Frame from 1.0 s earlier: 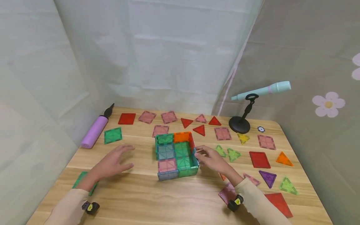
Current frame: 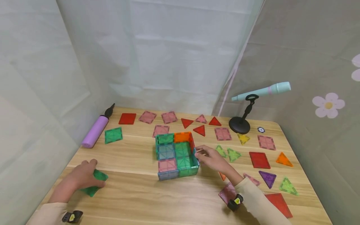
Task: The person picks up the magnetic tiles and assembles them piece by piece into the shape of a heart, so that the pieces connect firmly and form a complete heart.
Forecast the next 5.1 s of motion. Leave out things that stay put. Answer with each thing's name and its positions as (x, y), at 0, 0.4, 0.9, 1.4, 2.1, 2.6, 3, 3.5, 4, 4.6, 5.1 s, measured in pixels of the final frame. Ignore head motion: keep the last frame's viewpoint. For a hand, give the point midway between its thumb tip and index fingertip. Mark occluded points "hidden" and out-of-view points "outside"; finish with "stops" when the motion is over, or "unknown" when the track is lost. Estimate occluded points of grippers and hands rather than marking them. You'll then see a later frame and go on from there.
multicolored magnetic tile box: (177, 156) (177, 156) (177, 156) (177, 156) (176, 158) (174, 163) stops
green square tile: (95, 182) (122, 168) (148, 163) (155, 165) (156, 166) (153, 171) stops
left hand: (93, 174) (121, 164) (143, 160) (150, 162) (151, 162) (148, 166) (148, 166) (143, 149) (153, 131) (151, 133) (154, 127)
right hand: (189, 152) (189, 152) (189, 152) (189, 152) (189, 155) (188, 160) (189, 142) (185, 143) stops

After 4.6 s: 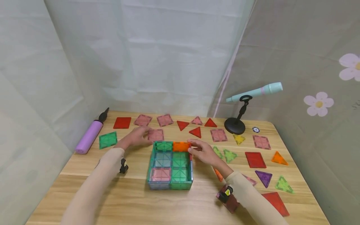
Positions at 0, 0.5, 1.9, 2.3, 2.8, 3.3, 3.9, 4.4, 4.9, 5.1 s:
pink square tile: (156, 135) (160, 129) (182, 150) stops
pink square tile: (143, 120) (143, 120) (143, 120) (143, 120) (143, 120) (143, 120) (146, 130) (151, 130) (162, 146) (163, 149)
left hand: (147, 136) (150, 130) (172, 151) (172, 151) (156, 131) (141, 127) (139, 131) (144, 133) (153, 148) (154, 151)

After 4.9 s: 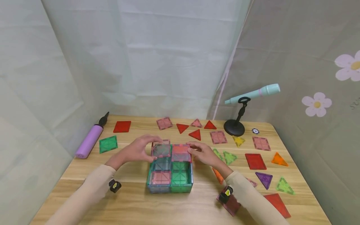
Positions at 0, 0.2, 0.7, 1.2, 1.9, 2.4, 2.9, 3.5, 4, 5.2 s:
green square tile: (108, 144) (108, 144) (108, 144) (108, 144) (111, 144) (118, 148) (140, 150) (159, 166) (160, 170) (160, 169)
left hand: (153, 151) (153, 154) (154, 153) (154, 150) (109, 143) (115, 149) (135, 153) (154, 168) (156, 173) (151, 165)

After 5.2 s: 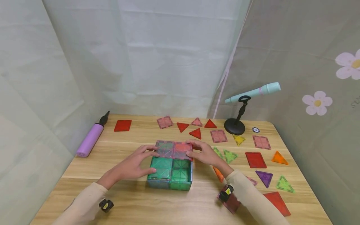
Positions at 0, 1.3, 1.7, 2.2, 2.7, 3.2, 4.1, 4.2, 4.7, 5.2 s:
red square tile: (123, 125) (123, 125) (123, 125) (124, 125) (127, 131) (129, 138) (167, 150) (172, 155) (182, 167) (182, 169)
left hand: (152, 164) (151, 169) (147, 158) (120, 130) (122, 138) (122, 138) (161, 153) (166, 157) (177, 169) (177, 172)

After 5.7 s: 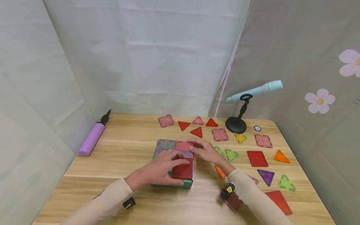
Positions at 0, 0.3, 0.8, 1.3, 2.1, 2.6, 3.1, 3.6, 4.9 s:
multicolored magnetic tile box: (173, 164) (173, 164) (173, 164) (173, 164) (172, 164) (171, 162) (165, 156) (158, 150) (152, 142)
pink square tile: (184, 148) (184, 148) (184, 148) (184, 148) (183, 149) (182, 148) (176, 142) (169, 136) (163, 129)
pink square tile: (166, 146) (166, 146) (166, 146) (166, 146) (165, 148) (164, 146) (158, 142) (152, 135) (146, 128)
green square tile: (160, 166) (160, 166) (160, 166) (161, 166) (161, 167) (160, 165) (155, 159) (148, 151) (142, 142)
red square tile: (183, 169) (184, 169) (185, 168) (183, 168) (182, 168) (180, 167) (174, 160) (167, 152) (160, 143)
left hand: (180, 174) (185, 175) (187, 178) (181, 165) (150, 150) (147, 148) (140, 143) (135, 136) (130, 129)
right hand: (182, 144) (182, 144) (182, 144) (182, 144) (186, 150) (184, 148) (178, 143) (171, 137) (165, 130)

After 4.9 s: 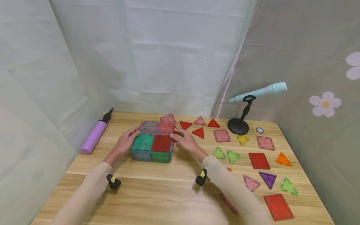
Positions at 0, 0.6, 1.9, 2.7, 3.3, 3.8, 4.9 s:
red triangle tile: (199, 133) (199, 133) (200, 132) (196, 157) (195, 159) (194, 160) (190, 168)
red triangle tile: (185, 125) (185, 125) (185, 125) (185, 125) (185, 125) (185, 125) (190, 131)
left hand: (132, 128) (136, 128) (197, 138) (192, 167) (188, 166) (191, 164) (187, 167)
right hand: (166, 129) (176, 133) (213, 138) (209, 137) (191, 127) (181, 130) (184, 132)

